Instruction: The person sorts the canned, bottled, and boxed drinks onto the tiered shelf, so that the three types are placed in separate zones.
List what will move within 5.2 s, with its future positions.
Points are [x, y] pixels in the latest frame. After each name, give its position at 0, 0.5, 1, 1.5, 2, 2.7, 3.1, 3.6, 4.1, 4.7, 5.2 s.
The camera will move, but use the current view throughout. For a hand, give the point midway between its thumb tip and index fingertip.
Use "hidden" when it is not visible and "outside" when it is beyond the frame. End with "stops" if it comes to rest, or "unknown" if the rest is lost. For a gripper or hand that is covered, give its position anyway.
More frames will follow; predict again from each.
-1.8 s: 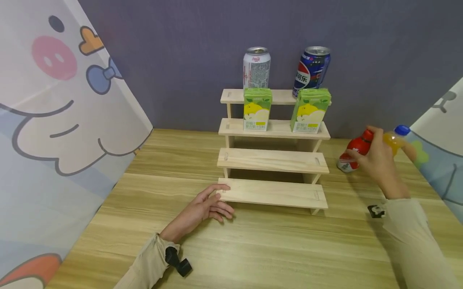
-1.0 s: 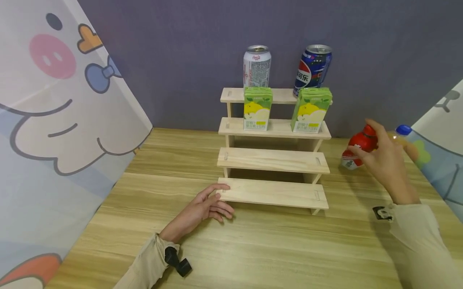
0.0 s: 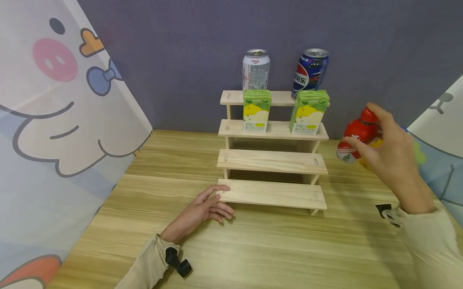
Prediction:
red bottle with red cap: [359, 136] [347, 131] [326, 128] [303, 125] [271, 130] [254, 140] stops
right hand: [364, 124] [352, 121] [329, 119] [300, 115] [265, 120] [246, 127] [248, 126] [250, 126] [255, 129] [271, 139] [307, 138]

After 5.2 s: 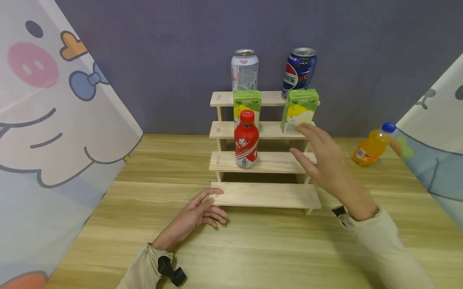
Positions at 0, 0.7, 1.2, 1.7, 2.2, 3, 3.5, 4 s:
orange soda bottle with blue cap: [373, 146] [373, 146] [372, 146] [372, 146] [372, 146] [363, 138] [354, 135] [342, 132]
right hand: [298, 138] [378, 113] [388, 128] [389, 130] [388, 130] [375, 122] [364, 118] [349, 116]

